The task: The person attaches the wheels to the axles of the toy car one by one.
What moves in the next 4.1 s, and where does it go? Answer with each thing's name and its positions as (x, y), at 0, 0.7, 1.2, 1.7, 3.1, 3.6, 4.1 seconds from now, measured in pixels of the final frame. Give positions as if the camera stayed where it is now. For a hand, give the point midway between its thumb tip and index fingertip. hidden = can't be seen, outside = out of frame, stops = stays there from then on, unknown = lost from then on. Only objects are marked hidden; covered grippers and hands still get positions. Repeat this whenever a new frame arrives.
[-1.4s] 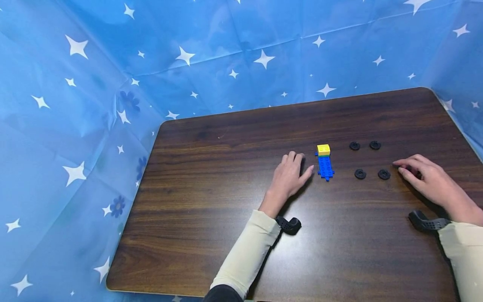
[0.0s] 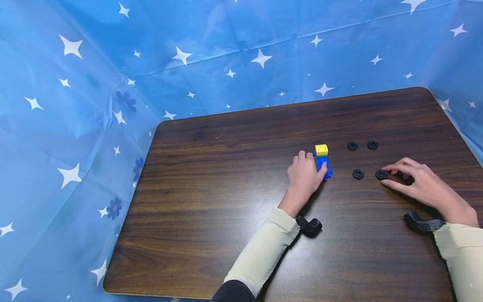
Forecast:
black toy wheel: (381, 174) (381, 175) (376, 165) (376, 166) (364, 165) (346, 157) (337, 149)
right hand: (366, 173) (367, 174) (363, 167) (363, 168) (350, 166) (334, 160) (327, 153)

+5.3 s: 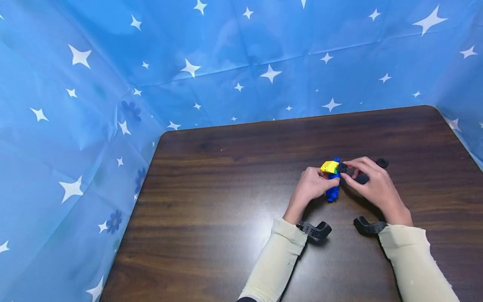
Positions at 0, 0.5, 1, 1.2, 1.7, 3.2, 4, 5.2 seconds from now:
blue and yellow toy car: (333, 177) (333, 178) (333, 178) (332, 178) (332, 178) (331, 179) (326, 177) (320, 174)
black toy wheel: (343, 169) (342, 170) (343, 171) (343, 171) (342, 171) (339, 171) (332, 167) (325, 163)
left hand: (321, 181) (322, 181) (322, 180) (321, 180) (321, 180) (319, 181) (315, 178) (310, 173)
right hand: (332, 170) (332, 169) (333, 170) (332, 170) (332, 169) (328, 169) (355, 166) (357, 183)

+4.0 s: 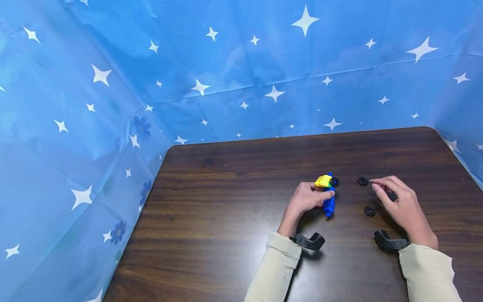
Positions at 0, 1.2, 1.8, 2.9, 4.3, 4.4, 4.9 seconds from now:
black toy wheel: (334, 182) (327, 177) stops
black toy wheel: (370, 211) (370, 211) (370, 211) (370, 210) (355, 201) (352, 201) (344, 199)
right hand: (357, 182) (359, 199) (358, 206) (354, 208) (340, 198) (338, 198) (331, 196)

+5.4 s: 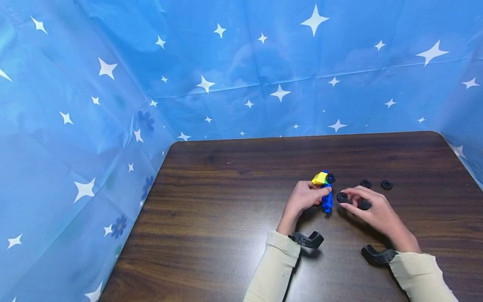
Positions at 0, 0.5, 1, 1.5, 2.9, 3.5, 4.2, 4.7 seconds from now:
blue and yellow toy car: (325, 190) (327, 190) (328, 188) (328, 188) (326, 183) (326, 185) (335, 184) (333, 186)
black toy wheel: (330, 179) (332, 179) (334, 178) (334, 177) (330, 173) (327, 175) (338, 171) (335, 174)
left hand: (315, 189) (317, 189) (318, 188) (317, 187) (317, 182) (312, 176) (321, 181) (324, 186)

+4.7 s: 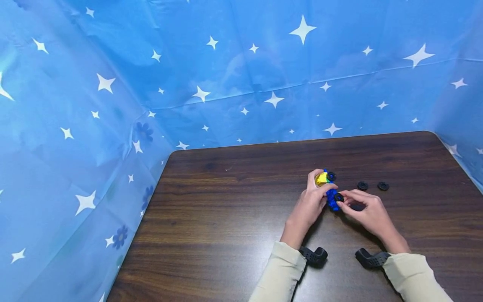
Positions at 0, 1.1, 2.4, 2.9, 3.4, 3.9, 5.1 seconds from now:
blue and yellow toy car: (329, 189) (345, 205) (325, 190) (323, 192) (321, 194) stops
black toy wheel: (338, 197) (348, 195) (322, 176) (319, 179) (316, 181) stops
black toy wheel: (383, 186) (383, 186) (383, 186) (383, 185) (381, 186) (379, 186) (346, 196)
left hand: (320, 188) (332, 199) (316, 185) (313, 187) (311, 188) stops
right hand: (328, 197) (340, 192) (368, 183) (368, 182) (367, 185) (366, 184) (335, 196)

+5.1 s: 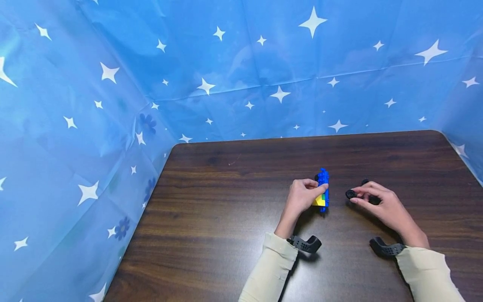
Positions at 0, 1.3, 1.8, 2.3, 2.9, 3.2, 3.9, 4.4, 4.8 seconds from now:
black toy wheel: (351, 194) (335, 202) (332, 201) (331, 201) (329, 200) (329, 199) (328, 196) (329, 200) (329, 202)
right hand: (339, 193) (324, 201) (324, 202) (322, 202) stops

